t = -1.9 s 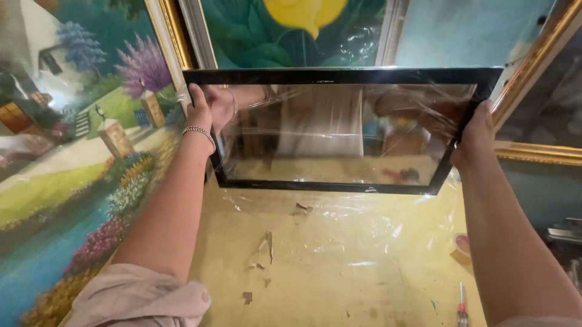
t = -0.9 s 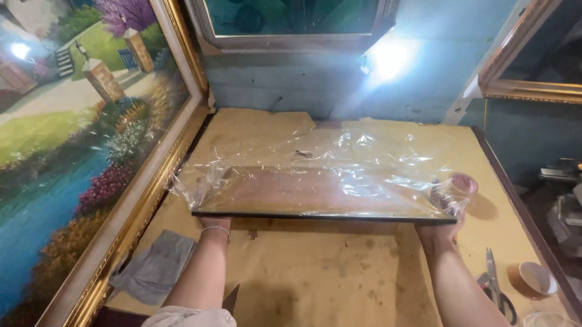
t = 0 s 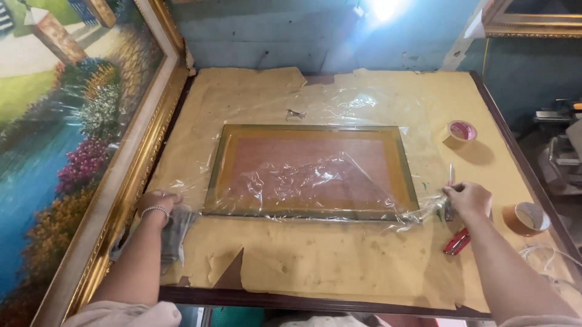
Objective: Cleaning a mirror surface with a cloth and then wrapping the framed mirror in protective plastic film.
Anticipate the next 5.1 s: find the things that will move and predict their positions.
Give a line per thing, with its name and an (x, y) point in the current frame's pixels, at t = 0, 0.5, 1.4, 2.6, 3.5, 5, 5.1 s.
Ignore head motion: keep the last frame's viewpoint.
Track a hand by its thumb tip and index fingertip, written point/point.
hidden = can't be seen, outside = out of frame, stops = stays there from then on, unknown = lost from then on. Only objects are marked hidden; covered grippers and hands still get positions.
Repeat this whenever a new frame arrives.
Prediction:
clear plastic film: (309, 163) (309, 166) (310, 163) (307, 153) (300, 158) (296, 159) (304, 158)
grey cloth: (175, 234) (175, 234) (175, 234) (175, 234) (114, 221) (136, 248) (136, 248)
left hand: (183, 199)/(178, 201) (172, 181)/(169, 184) (179, 171)/(181, 179) (263, 169)/(254, 152) (183, 218)/(152, 195) (182, 190)/(181, 177) (221, 194)/(222, 176)
right hand: (443, 188)/(446, 191) (426, 190)/(425, 174) (446, 168)/(446, 178) (368, 153)/(384, 142) (273, 185)/(275, 165) (256, 178)/(267, 161) (234, 189)/(239, 171)

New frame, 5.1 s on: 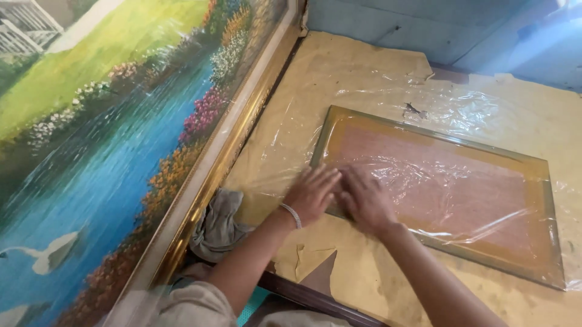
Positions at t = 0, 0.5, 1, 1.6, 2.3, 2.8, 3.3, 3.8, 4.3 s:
clear plastic film: (423, 173) (421, 170) (416, 173) (387, 171) (402, 167) (419, 169) (421, 170) (394, 169) (413, 173)
left hand: (323, 189)/(331, 170) (312, 167)/(302, 148) (378, 198)/(374, 170) (497, 228)/(491, 201) (495, 224)/(491, 196) (524, 243)/(525, 213) (536, 238)/(548, 215) (554, 245)/(555, 218) (560, 248)/(558, 221)
right hand: (345, 191)/(351, 170) (388, 177)/(399, 156) (426, 207)/(431, 185) outside outside (529, 228)/(533, 203) (555, 239)/(557, 216) outside outside

